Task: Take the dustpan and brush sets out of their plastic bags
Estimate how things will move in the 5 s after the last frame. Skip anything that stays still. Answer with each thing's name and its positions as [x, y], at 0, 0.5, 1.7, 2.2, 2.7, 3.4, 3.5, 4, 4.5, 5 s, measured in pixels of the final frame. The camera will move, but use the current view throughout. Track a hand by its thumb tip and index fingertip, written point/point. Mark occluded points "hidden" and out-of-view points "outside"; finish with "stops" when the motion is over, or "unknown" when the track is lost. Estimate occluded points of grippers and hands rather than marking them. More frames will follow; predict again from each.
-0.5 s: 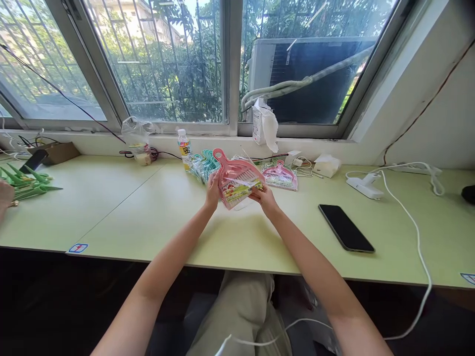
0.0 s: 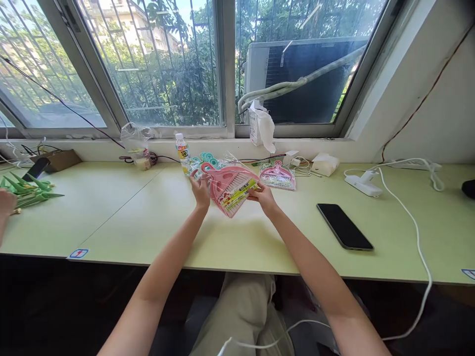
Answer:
pink dustpan: [229, 187] [226, 196] [226, 186] [226, 189] [241, 179] [244, 176] [249, 178] [256, 200] [249, 203] [249, 201]
pink hand brush with white bristles: [227, 185] [224, 193] [224, 184] [224, 187] [239, 177] [240, 174] [247, 178] [254, 200] [249, 201] [255, 196]
clear plastic bag: [225, 175] [214, 177] [213, 164] [171, 184] [164, 194] [169, 196] stops
yellow-green paper label card: [239, 197] [239, 199] [238, 193] [239, 194] [251, 185] [255, 179] [271, 185] [289, 194] [307, 204] [307, 204]
left hand: [202, 173]/[197, 169] [202, 174]/[198, 175] [204, 198]/[204, 198] [158, 198]/[158, 196] [137, 207]/[140, 206] [236, 180]/[235, 175] [241, 180]/[238, 177] [244, 191]/[248, 191] [243, 191]/[248, 189] [247, 189]/[252, 190]
right hand: [246, 189]/[249, 184] [243, 193]/[241, 186] [244, 187]/[246, 182] [245, 188]/[246, 183] [258, 182]/[261, 179] [265, 178]/[263, 175] [273, 178]/[271, 176] [312, 188]/[311, 179] [247, 193]/[250, 194] [251, 188]/[256, 191]

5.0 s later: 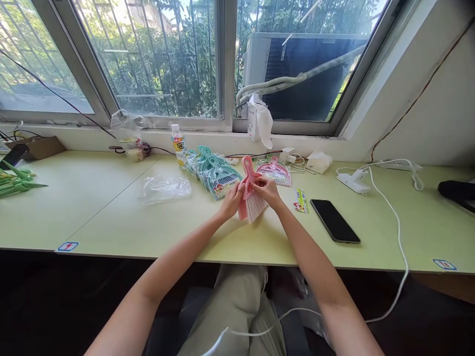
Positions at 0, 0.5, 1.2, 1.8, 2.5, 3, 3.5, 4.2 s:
pink dustpan: [246, 196] [247, 191] [234, 176] [241, 210] [237, 211] [238, 211] [246, 216] [268, 217]
pink hand brush with white bristles: [252, 191] [253, 186] [294, 180] [279, 206] [275, 206] [277, 201] [265, 205] [265, 215]
left hand: [244, 184]/[249, 185] [242, 184]/[246, 176] [223, 175]/[229, 173] [231, 199]/[228, 200] [229, 188]/[227, 188] [233, 194]/[230, 193] [239, 196]/[235, 199] [250, 205]/[247, 213]
right hand: [249, 183]/[253, 186] [250, 183]/[254, 183] [291, 164]/[287, 172] [273, 197]/[282, 198] [269, 196]/[278, 197] [274, 191]/[279, 193] [260, 193]/[265, 194] [255, 205]/[261, 205]

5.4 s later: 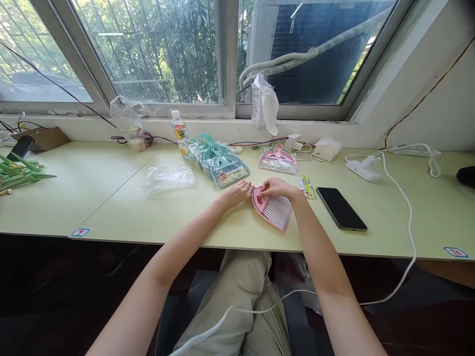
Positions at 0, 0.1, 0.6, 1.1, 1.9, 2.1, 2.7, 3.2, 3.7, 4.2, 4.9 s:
pink dustpan: [272, 207] [271, 207] [270, 206] [262, 197] [250, 171] [246, 170] stops
pink hand brush with white bristles: [269, 205] [269, 205] [269, 205] [260, 194] [247, 169] [244, 168] stops
yellow-green paper label card: [308, 187] [308, 187] [308, 187] [308, 187] [296, 184] [294, 183] [275, 169] [265, 173] [264, 173] [259, 174] [256, 177]
left hand: [246, 191]/[254, 188] [246, 191]/[254, 189] [246, 191]/[252, 191] [245, 178]/[242, 163] [246, 178]/[239, 164] [244, 177]/[235, 163] [247, 178]/[236, 163] [251, 179]/[240, 165] [247, 174]/[236, 163] [247, 174]/[235, 163] [251, 181]/[240, 162]
right hand: [259, 196]/[263, 197] [259, 197]/[263, 198] [258, 198]/[264, 198] [253, 185]/[257, 186] unknown

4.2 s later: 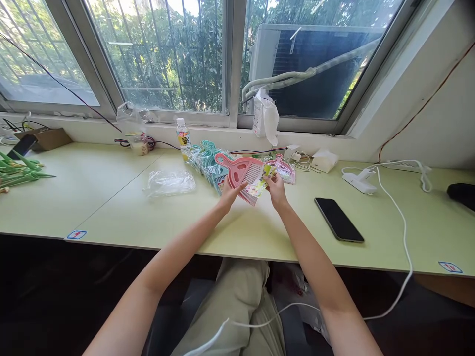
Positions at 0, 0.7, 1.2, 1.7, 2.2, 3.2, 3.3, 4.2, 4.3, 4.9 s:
clear plastic bag: [171, 182] [171, 182] [171, 182] [171, 182] [171, 182] [171, 182] [171, 182] [171, 183] [172, 184] [172, 192]
left hand: [248, 182]/[237, 171] [252, 189]/[241, 170] [252, 190]/[242, 170] [248, 185]/[235, 169] [250, 185]/[236, 166] [227, 170]/[223, 165] [207, 174]/[201, 166] [168, 188]/[167, 187] [171, 194]/[166, 188] [165, 200]/[165, 197]
right hand: [264, 175]/[266, 173] [260, 174]/[266, 178] [263, 173]/[267, 179] [266, 172]/[272, 170] [254, 179]/[257, 177] [259, 176]/[260, 176] [259, 176]/[259, 176] [256, 179]/[258, 178] stops

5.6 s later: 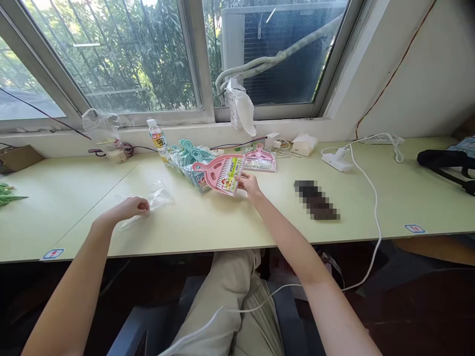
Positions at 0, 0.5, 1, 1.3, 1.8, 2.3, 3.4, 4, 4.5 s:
pink dustpan: [223, 173] [227, 169] [223, 166] [223, 171] [218, 173] [214, 176] [216, 171] [216, 166] [216, 165]
pink hand brush with white bristles: [220, 172] [225, 168] [220, 165] [220, 170] [215, 172] [211, 175] [213, 170] [213, 164] [214, 164]
clear plastic bag: [151, 203] [164, 158] [182, 173] [179, 171] [179, 164] [179, 164] [186, 166] [205, 156] [209, 156]
left hand: [149, 213]/[147, 214] [168, 169]/[171, 164] [206, 182]/[198, 182] [203, 182]/[194, 178] [192, 178]/[196, 169] [194, 173]/[194, 164] [170, 164]/[162, 158] [209, 176]/[206, 163] [215, 181]/[214, 170]

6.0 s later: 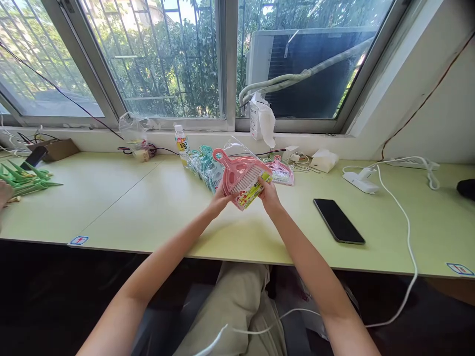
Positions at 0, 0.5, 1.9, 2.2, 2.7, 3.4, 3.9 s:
pink dustpan: [243, 179] [246, 181] [247, 175] [248, 176] [242, 171] [244, 175] [230, 173]
pink hand brush with white bristles: [241, 177] [244, 179] [245, 174] [246, 175] [240, 170] [242, 174] [228, 172]
clear plastic bag: [243, 169] [247, 172] [247, 172] [248, 173] [245, 170] [246, 176] [236, 178]
yellow-green paper label card: [252, 190] [254, 191] [253, 187] [254, 188] [251, 183] [251, 185] [237, 180]
left hand: [241, 193]/[234, 171] [246, 200]/[236, 175] [243, 195]/[238, 181] [244, 198]/[239, 180] [240, 193]/[236, 179] [241, 193]/[238, 184] [222, 186]/[225, 179]

